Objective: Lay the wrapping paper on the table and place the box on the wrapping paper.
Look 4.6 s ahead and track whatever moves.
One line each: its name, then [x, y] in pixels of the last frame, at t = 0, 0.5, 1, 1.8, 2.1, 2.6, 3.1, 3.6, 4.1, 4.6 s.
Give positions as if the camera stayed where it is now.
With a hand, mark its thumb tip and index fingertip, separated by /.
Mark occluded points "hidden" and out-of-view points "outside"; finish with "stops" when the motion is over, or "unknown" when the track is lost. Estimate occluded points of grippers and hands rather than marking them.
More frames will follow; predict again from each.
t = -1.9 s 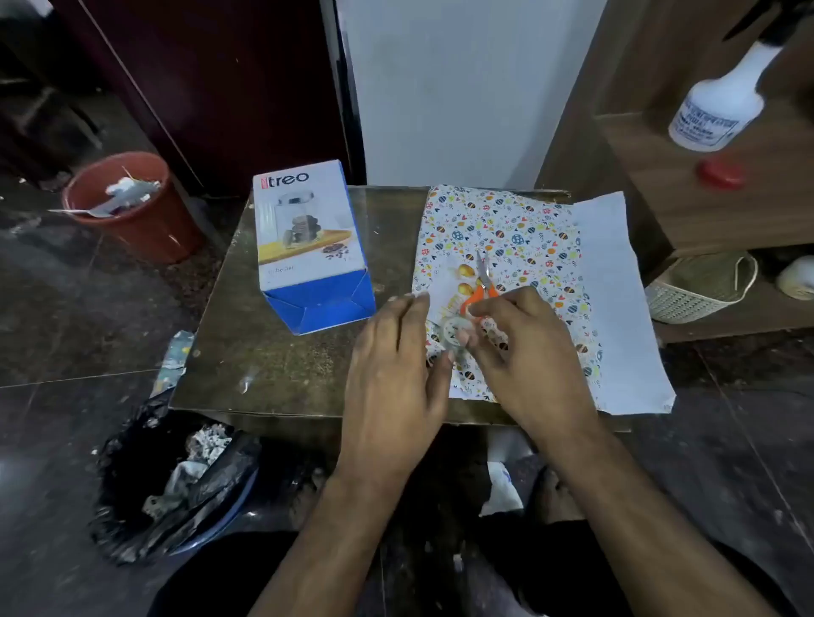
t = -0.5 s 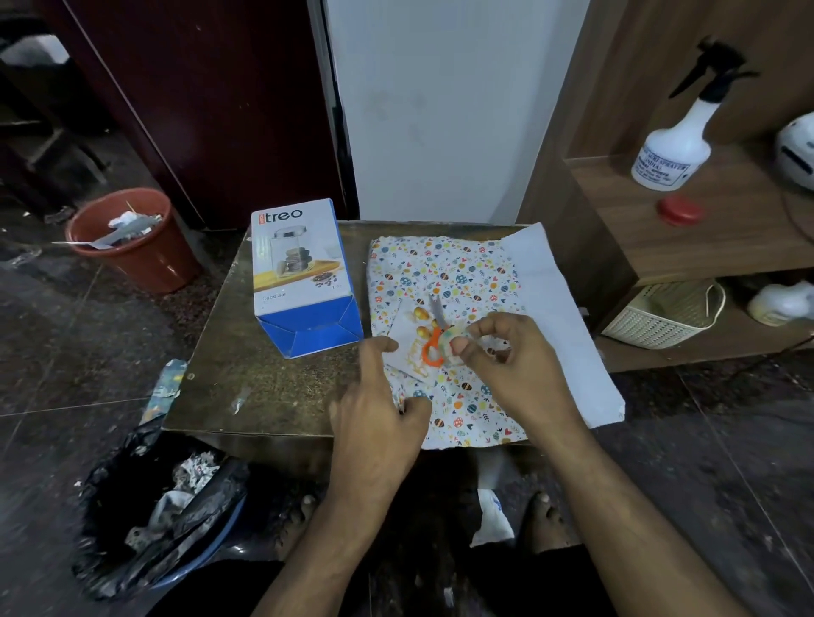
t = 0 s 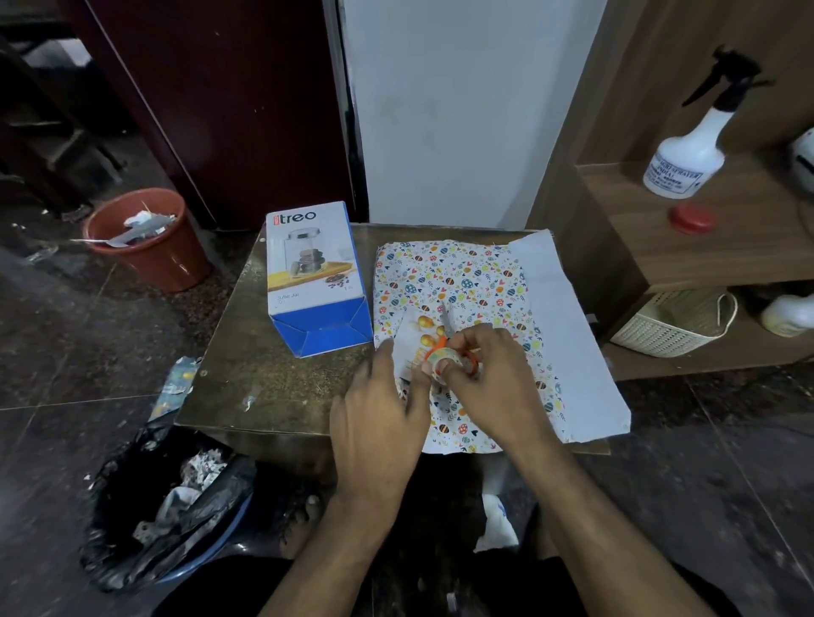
colorful patterned wrapping paper: [496, 315] [496, 315] [507, 310] [404, 248] [406, 251] [396, 255] [283, 172] [181, 243] [225, 258] [318, 253]
blue and white Treo box: [317, 279] [317, 279] [317, 279] [317, 279] [317, 279] [317, 279] [317, 279] [317, 279] [317, 279] [361, 369]
orange-handled scissors: [445, 337] [446, 350] [467, 326] [532, 352] [522, 346] [519, 343] [517, 356] stops
small roll of clear tape: [443, 364] [456, 369] [470, 352] [533, 361] [522, 355] [493, 364] stops
small white greeting card: [420, 343] [425, 344] [448, 340] [516, 371] [513, 368] [490, 380] stops
left hand: [425, 361]/[393, 334] [408, 366]/[391, 360] [437, 358]/[424, 346] [347, 349]/[338, 291] [352, 347]/[349, 291] [352, 350]/[346, 289] [271, 351]/[233, 280] [203, 351]/[163, 343] [209, 329]/[225, 305] [282, 320]/[299, 301]
right hand: [436, 362]/[449, 346] [447, 366]/[468, 327] [463, 348]/[472, 319] [526, 356]/[543, 330] [517, 348]/[550, 325] [528, 342]/[524, 326] [398, 322]/[412, 326] [363, 313]/[357, 283] [338, 297]/[337, 276] [383, 311]/[409, 269]

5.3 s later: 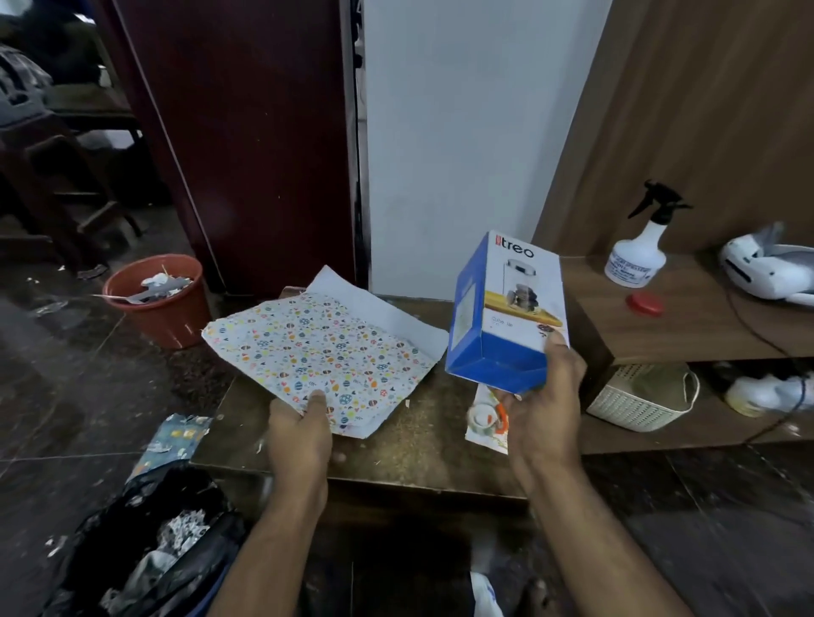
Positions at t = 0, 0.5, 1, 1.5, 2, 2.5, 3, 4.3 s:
colorful patterned wrapping paper: [331, 350] [334, 349] [336, 355] [341, 348] [315, 343] [311, 355] [296, 372] [274, 385]
blue and white Treo box: [509, 312] [465, 324] [468, 319] [440, 325] [351, 344] [326, 353] [326, 352] [351, 336]
left hand: [316, 389]/[307, 392] [409, 416]/[363, 365] [366, 394]/[363, 414] [303, 362]/[326, 354] [276, 382]/[300, 363] [98, 410]/[232, 364] [221, 376]/[273, 393] [345, 387]/[344, 445]
right hand: [547, 339]/[540, 337] [500, 340]/[503, 337] [507, 341]/[504, 337] [470, 334]/[479, 332] [373, 347]/[390, 328] [324, 405]/[331, 361] [346, 404]/[342, 357] [376, 387]/[417, 312]

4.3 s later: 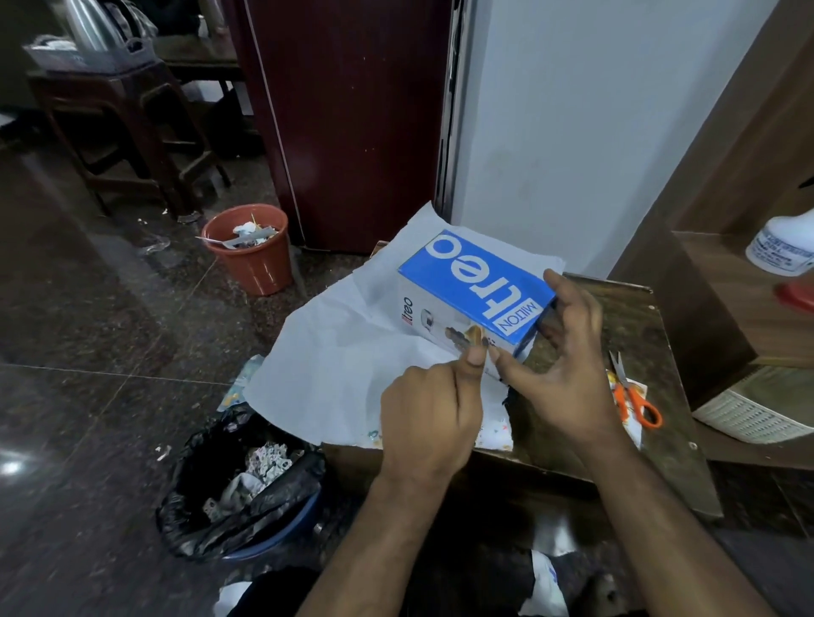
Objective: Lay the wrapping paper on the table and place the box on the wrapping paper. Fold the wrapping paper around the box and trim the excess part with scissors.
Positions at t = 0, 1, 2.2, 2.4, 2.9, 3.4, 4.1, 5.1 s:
colorful patterned wrapping paper: [388, 337] [437, 378] [440, 399] [440, 399] [434, 402] [453, 407] [474, 369] [469, 341]
blue and white Treo box: [473, 295] [461, 316] [458, 333] [459, 334] [459, 336] [467, 347] [482, 327] [479, 304]
left hand: [483, 347]/[460, 409] [401, 314]/[397, 332] [402, 318]/[397, 358] [401, 307]/[387, 313] [419, 342]/[386, 315] [442, 363]/[440, 339] [481, 376]/[440, 311] [457, 314]/[440, 322]
right hand: [490, 353]/[544, 277] [494, 363]/[516, 300] [506, 365]/[511, 310] [509, 362]/[522, 301] [427, 504]/[424, 431] [457, 461]/[444, 430] [518, 359]/[544, 332] [542, 309]/[539, 294]

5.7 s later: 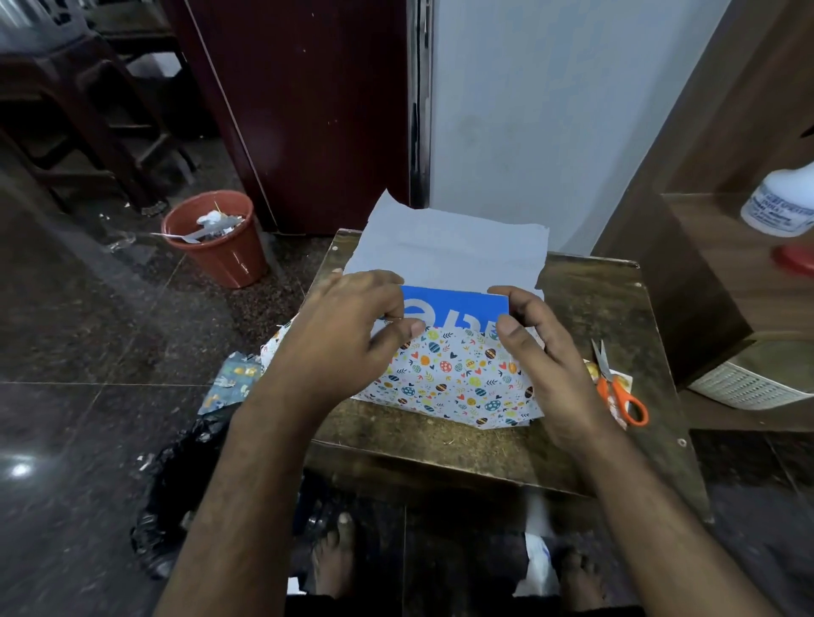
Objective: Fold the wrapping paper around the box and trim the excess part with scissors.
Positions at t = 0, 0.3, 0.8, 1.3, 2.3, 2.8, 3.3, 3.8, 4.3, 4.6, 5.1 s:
colorful patterned wrapping paper: [445, 350] [431, 367] [430, 367] [391, 333] [450, 285] [447, 290] [450, 360] [436, 355] [405, 346] stops
blue and white Treo box: [445, 315] [431, 332] [436, 327] [398, 320] [465, 332] [465, 332] [465, 332] hidden hidden hidden hidden
left hand: [420, 317]/[393, 334] [415, 353]/[372, 360] [415, 338]/[383, 341] [471, 323]/[469, 270] [484, 331]/[471, 305] [482, 333]/[456, 270] [484, 337]/[446, 255] [415, 323]/[420, 292] [426, 328]/[438, 324] [420, 328]/[429, 322] [453, 362]/[415, 373]
right hand: [497, 320]/[488, 295] [485, 335]/[472, 307] [485, 358]/[481, 304] [481, 351]/[473, 307] [511, 273]/[511, 263] [531, 225]/[524, 221] [540, 283]/[543, 287] [515, 382]/[579, 345] [467, 404]/[456, 396] [463, 390]/[460, 373] [473, 416]/[460, 376]

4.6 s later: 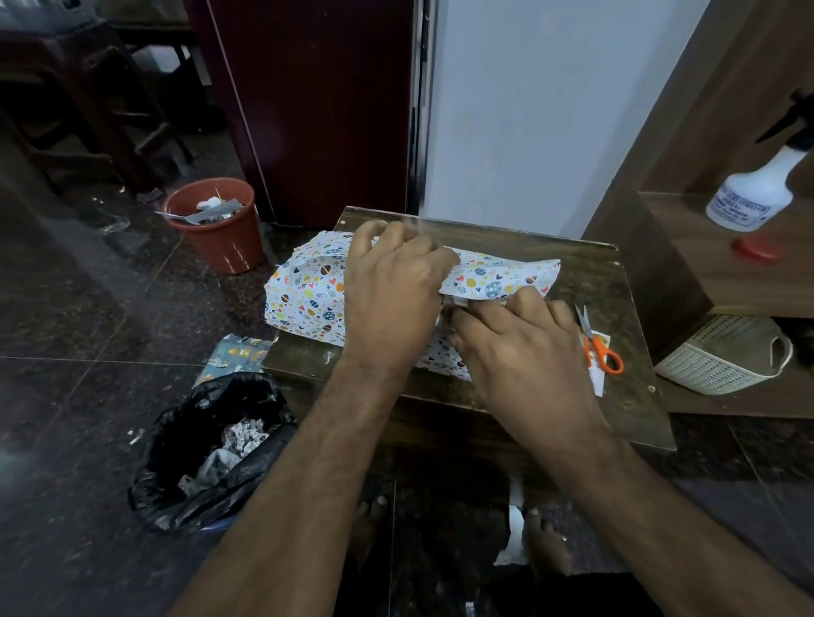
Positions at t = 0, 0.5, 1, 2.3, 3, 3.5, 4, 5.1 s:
colorful patterned wrapping paper: [413, 295] [415, 292] [411, 298] [408, 298] [408, 301] [399, 307] [406, 307] [409, 310]
left hand: [430, 273]/[438, 269] [461, 294]/[425, 308] [436, 317]/[420, 312] [436, 320]/[460, 280] [432, 343]/[402, 359] [374, 365]/[328, 255] [424, 340]/[392, 268] [448, 320]/[407, 262]
right hand: [466, 325]/[464, 311] [473, 355]/[463, 317] [472, 359]/[460, 320] [481, 334]/[496, 342] [474, 347]/[465, 345] [476, 341]/[462, 343] [471, 343]/[459, 344] [463, 299]/[471, 289]

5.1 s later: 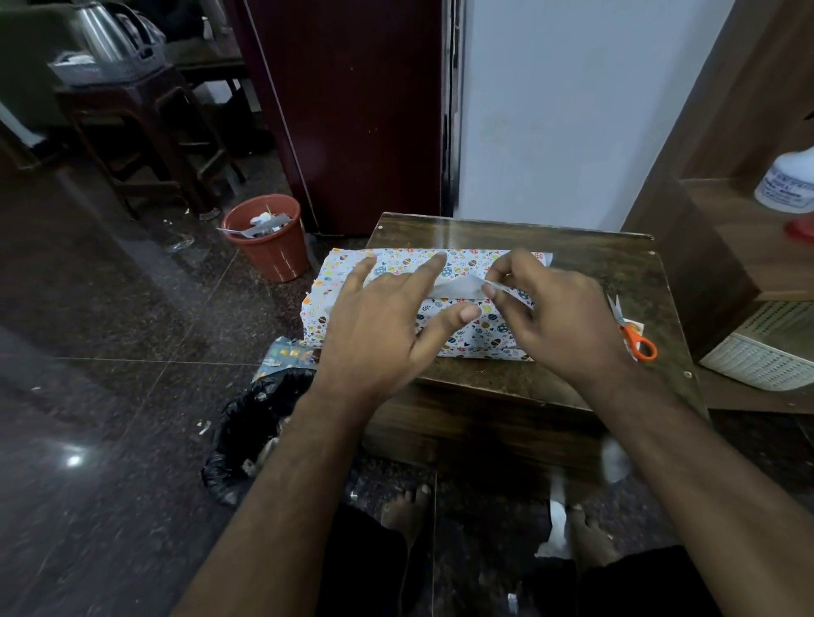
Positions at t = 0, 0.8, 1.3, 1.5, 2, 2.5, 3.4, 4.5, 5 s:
colorful patterned wrapping paper: [439, 299] [431, 265] [437, 261] [456, 258] [513, 244] [494, 287] [468, 293] [454, 293] [463, 298]
orange-handled scissors: [628, 331] [628, 331] [628, 331] [628, 331] [628, 331] [628, 331] [636, 323] [693, 282] [663, 383]
left hand: [472, 304]/[437, 257] [449, 296]/[415, 278] [492, 296]/[469, 275] [486, 304]/[484, 287] [497, 293]/[481, 286] [592, 325]/[601, 260] [560, 325]/[569, 284] [598, 355]/[614, 324] [599, 326]/[613, 349]
right hand: [489, 288]/[496, 279] [470, 310]/[474, 309] [537, 228]/[533, 197] [557, 238]/[557, 224] [626, 234]/[623, 221] [696, 238]/[644, 263] [639, 322]/[644, 309] [656, 291]/[669, 306] [649, 382]/[634, 403]

